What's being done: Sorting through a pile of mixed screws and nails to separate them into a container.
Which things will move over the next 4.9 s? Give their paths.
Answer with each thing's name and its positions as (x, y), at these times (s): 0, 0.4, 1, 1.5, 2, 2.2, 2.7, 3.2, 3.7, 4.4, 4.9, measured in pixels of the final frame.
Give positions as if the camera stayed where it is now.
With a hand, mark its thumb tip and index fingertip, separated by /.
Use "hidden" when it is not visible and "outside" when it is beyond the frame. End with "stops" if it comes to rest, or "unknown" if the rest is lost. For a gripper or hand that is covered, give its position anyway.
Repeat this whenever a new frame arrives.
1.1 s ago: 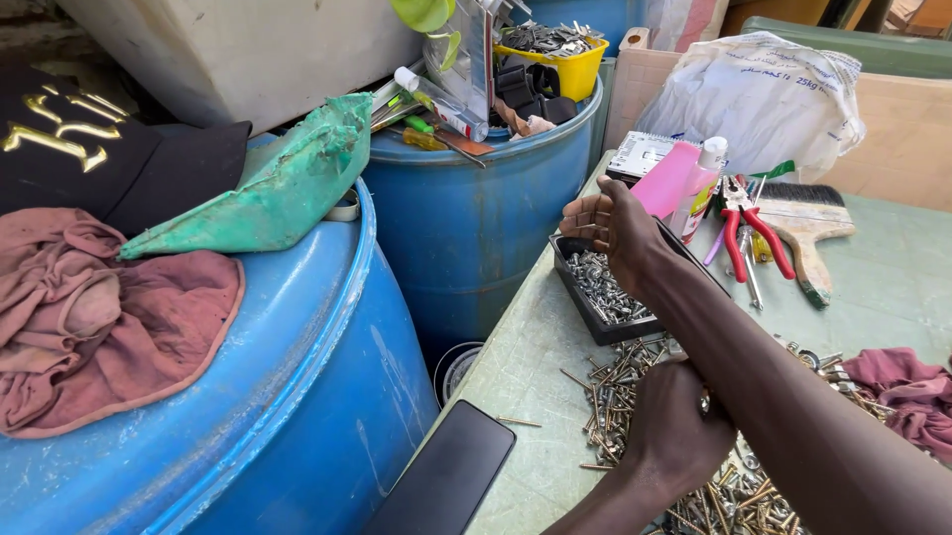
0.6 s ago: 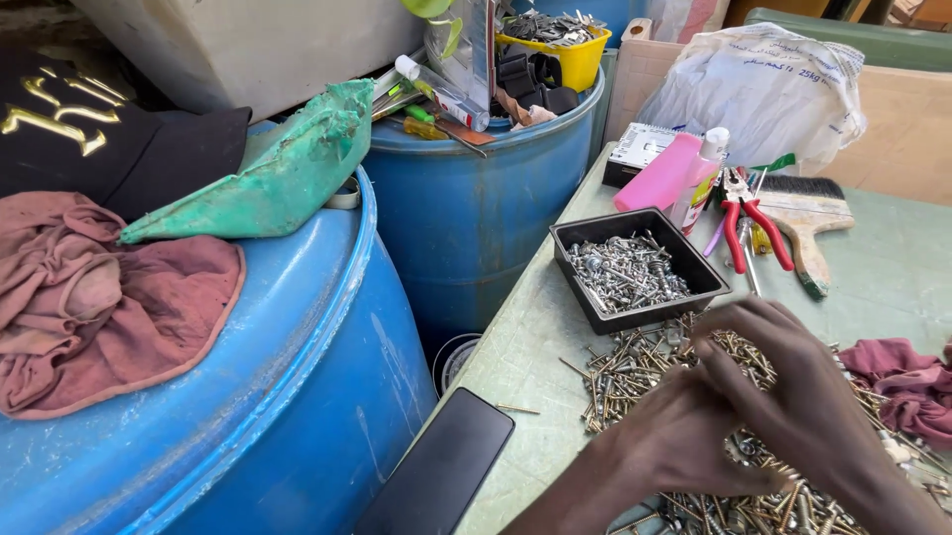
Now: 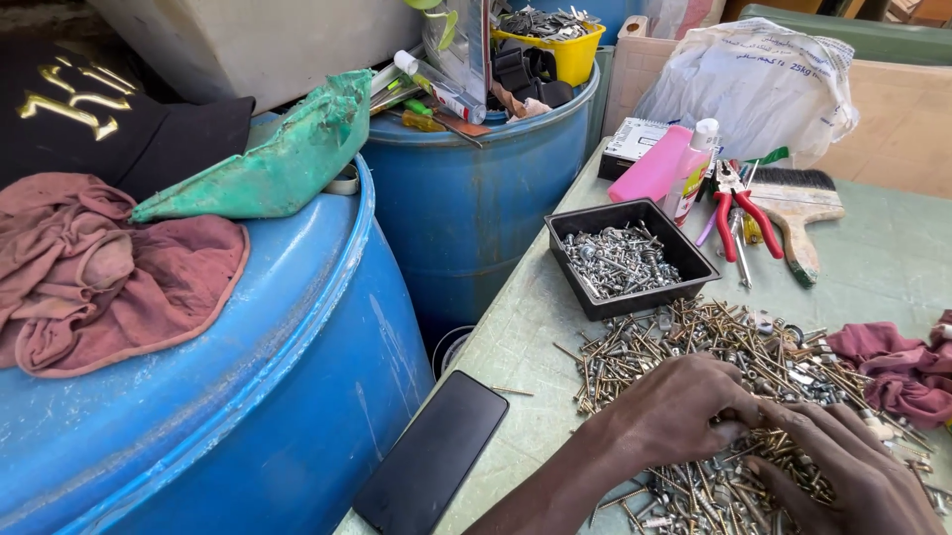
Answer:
small metal screw: hidden hidden hidden hidden hidden hidden hidden hidden hidden (780, 464) (806, 415)
handful of small silver screws: hidden hidden hidden hidden (755, 432) (766, 436) (796, 446) (775, 441) (862, 452) (905, 446) hidden
left hand: (739, 428)/(750, 433) (727, 421)/(752, 420) (714, 388)/(713, 385) (691, 375)/(689, 378) (693, 364)/(706, 363) (695, 377)/(709, 388) (690, 369)/(717, 382) (726, 399)/(727, 390) (768, 384)/(758, 384) (766, 457)/(785, 472) (797, 412)/(807, 413)
right hand: (752, 473)/(758, 397) (785, 459)/(776, 445) (778, 457)/(773, 420) (805, 463)/(785, 465) (725, 433)/(729, 430) (746, 423)/(737, 428) (765, 440)/(748, 439) (720, 448)/(733, 441) (835, 397)/(825, 416) (909, 389)/(856, 393) (812, 417)/(789, 420)

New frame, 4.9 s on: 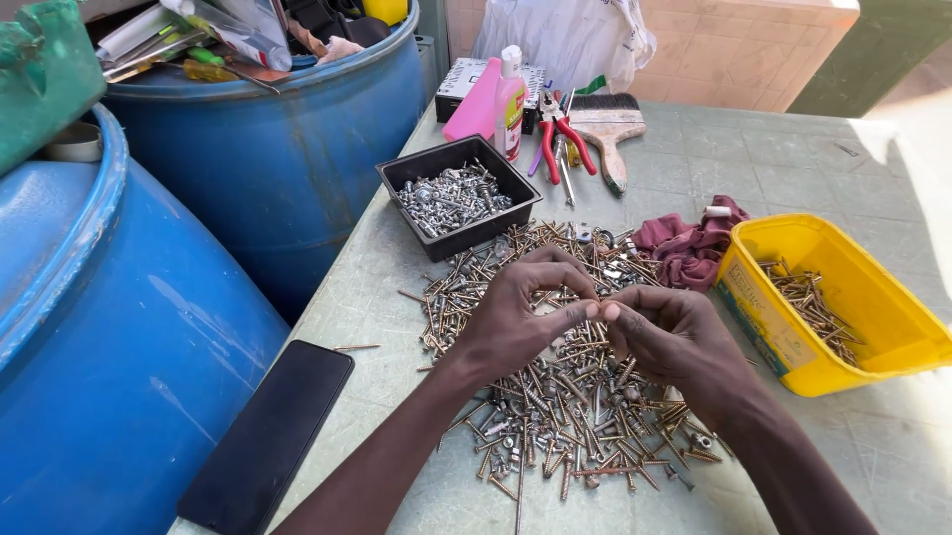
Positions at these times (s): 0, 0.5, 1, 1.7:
left hand: (592, 308)/(598, 307) (557, 281)/(569, 257) (554, 283)/(565, 262) (554, 287)/(565, 269)
right hand: (604, 309)/(591, 316) (564, 345)/(604, 387) (558, 429)/(545, 437) (524, 449)/(537, 455)

